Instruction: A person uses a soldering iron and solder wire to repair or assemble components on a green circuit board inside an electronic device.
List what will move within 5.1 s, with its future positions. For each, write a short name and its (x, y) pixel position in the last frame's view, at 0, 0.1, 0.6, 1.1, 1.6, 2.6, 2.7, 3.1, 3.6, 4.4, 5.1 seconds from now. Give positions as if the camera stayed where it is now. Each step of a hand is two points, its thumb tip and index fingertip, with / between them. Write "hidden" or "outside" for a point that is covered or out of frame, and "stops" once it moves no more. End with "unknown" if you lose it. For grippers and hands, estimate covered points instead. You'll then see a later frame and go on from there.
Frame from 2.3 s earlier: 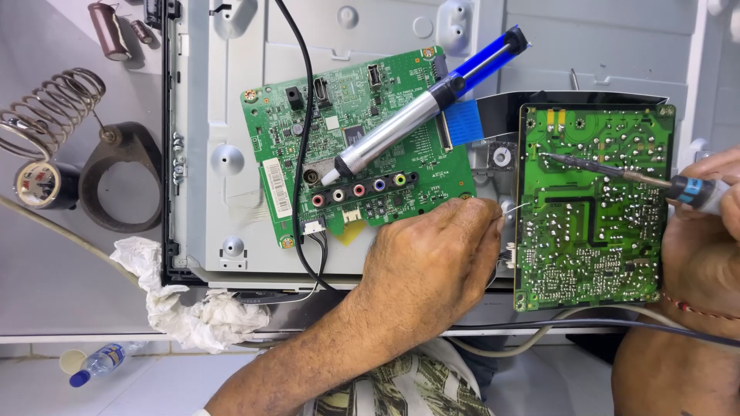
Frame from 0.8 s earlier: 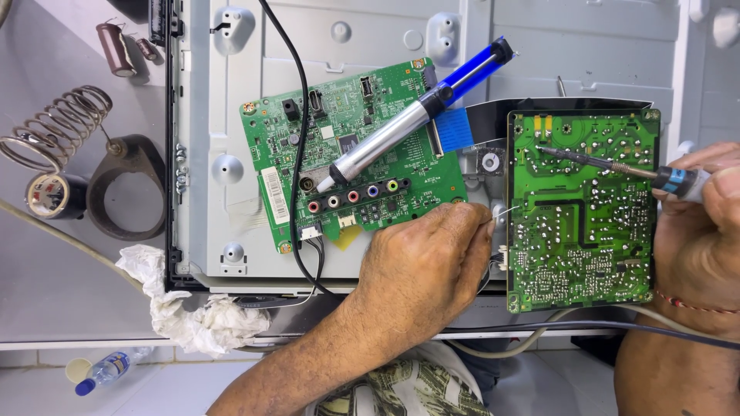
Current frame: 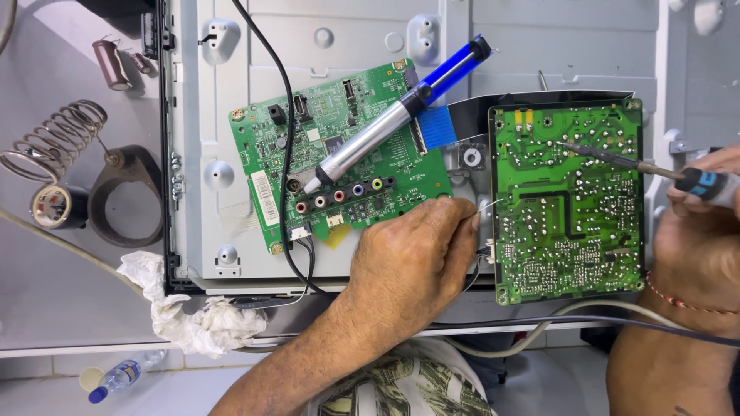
soldering iron: (688, 180) (675, 181) (657, 180) (656, 179) (656, 178) (667, 182) (665, 181) (661, 181) (661, 182) (662, 183) (715, 185)
right hand: (736, 187)/(701, 204) (721, 186)/(695, 186) (695, 187)/(686, 191) (692, 187)/(686, 192) (691, 186)/(687, 192) (711, 190)/(690, 188) (708, 191)/(694, 190) (702, 192)/(695, 197) (705, 193)/(694, 205) (703, 193)/(693, 200) (737, 198)/(717, 209)

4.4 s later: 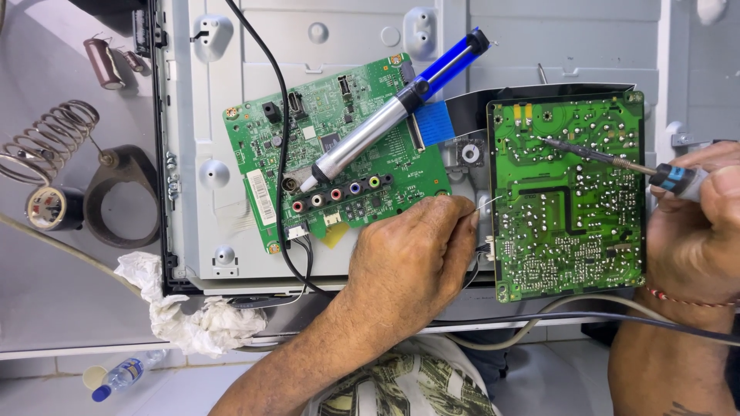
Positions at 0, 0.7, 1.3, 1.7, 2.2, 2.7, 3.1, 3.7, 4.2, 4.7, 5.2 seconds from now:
soldering iron: (664, 177) (718, 177) (687, 211) (702, 200) (706, 219) (707, 225) (695, 246) (721, 257) (733, 321) outside outside
piece of solder wire: (486, 203) (491, 206) (500, 205) (500, 206) (501, 201) (508, 204) (507, 205) (512, 204) (513, 209) (517, 223) (519, 223)
left hand: (469, 220)/(464, 217) (476, 221)/(471, 220) (485, 221)/(479, 223) (483, 222)/(478, 224) (487, 218)/(482, 220) (491, 220)/(486, 222) (491, 220)/(486, 225) (499, 220)/(488, 224) (499, 225)/(490, 230) (503, 240)/(490, 243) (504, 236)/(497, 240)
right hand: (706, 186)/(696, 194) outside/(720, 202) (723, 236)/(688, 238) (718, 217)/(721, 222) outside/(717, 254) outside/(712, 248) (733, 267)/(700, 271) outside/(716, 286) outside/(718, 349) outside outside

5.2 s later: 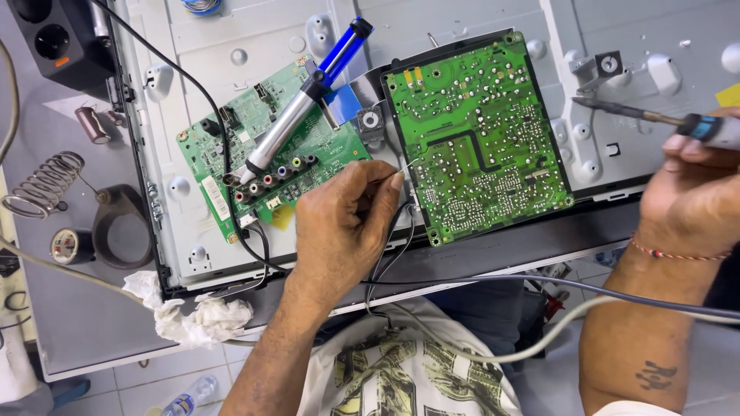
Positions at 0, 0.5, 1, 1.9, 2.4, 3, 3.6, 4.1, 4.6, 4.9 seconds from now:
soldering iron: (693, 126) (661, 109) (664, 130) (656, 111) (639, 109) stops
piece of solder wire: (407, 166) (408, 164) (410, 163) (410, 166) (407, 168) (468, 119) hidden hidden (440, 198) (447, 205)
left hand: (396, 180)/(394, 186) (395, 178)/(398, 186) (397, 176)/(397, 184) (396, 179)/(394, 189) (393, 181)/(391, 188) (454, 126)/(451, 124) (461, 88)/(476, 93) (451, 85)/(476, 85) (465, 82)/(481, 85) (468, 83)/(478, 88)
right hand: (739, 138)/(699, 160) (722, 108)/(690, 108) (725, 121)/(691, 153) (708, 105)/(678, 118) (691, 100)/(666, 120) (689, 102)/(680, 110) (686, 103)/(678, 113) (684, 100)/(676, 107) (683, 106)/(667, 108) (689, 103)/(670, 109)

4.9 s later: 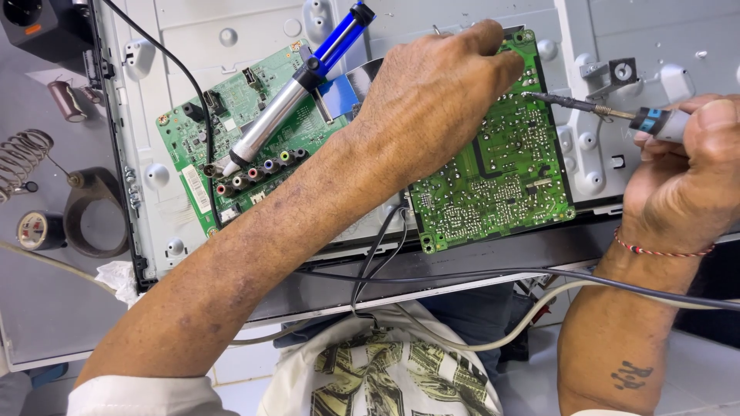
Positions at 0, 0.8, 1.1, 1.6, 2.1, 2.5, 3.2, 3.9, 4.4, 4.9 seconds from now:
left hand: (472, 80)/(482, 87) (471, 79)/(482, 89) (475, 81)/(483, 90) (467, 86)/(487, 86) (466, 83)/(490, 84) (469, 81)/(491, 75) (452, 72)/(485, 71) (452, 80)/(479, 81) (464, 77)/(483, 80) (464, 79)/(481, 78)

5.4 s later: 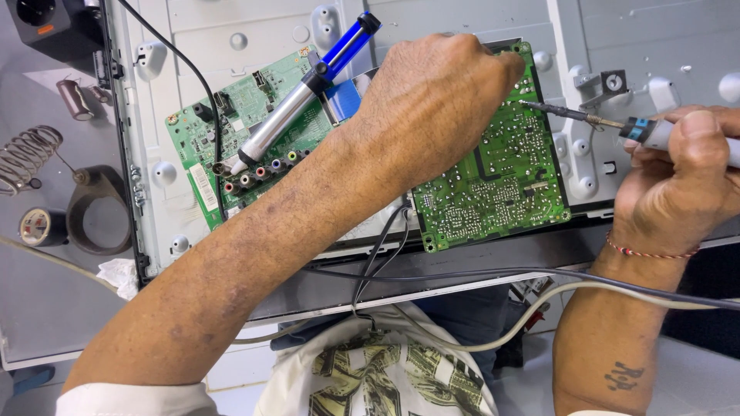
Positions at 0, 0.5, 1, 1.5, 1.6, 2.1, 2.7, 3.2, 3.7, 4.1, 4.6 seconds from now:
left hand: (454, 89)/(483, 86) (467, 83)/(483, 85) (454, 85)/(480, 90) (464, 82)/(483, 88) (470, 82)/(484, 89) (459, 88)/(485, 86) (450, 93)/(485, 89) (453, 93)/(485, 89) (464, 89)/(488, 89) (472, 92)/(493, 90) (443, 83)/(481, 89)

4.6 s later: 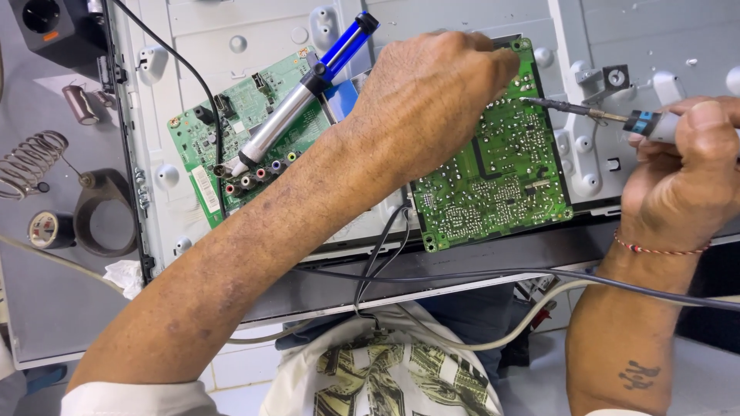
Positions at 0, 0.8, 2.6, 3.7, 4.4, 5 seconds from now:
soldering iron: (638, 121) (661, 120) (670, 217) (635, 179) stops
left hand: (442, 83)/(480, 89) (468, 72)/(496, 70) outside (421, 208)/(415, 209) (416, 217)/(413, 217) (415, 217)/(411, 217)
right hand: (690, 116)/(678, 125) (713, 113)/(682, 127) (705, 254)/(679, 243) (687, 177)/(663, 189) (681, 177)/(652, 192) (688, 178)/(662, 193)

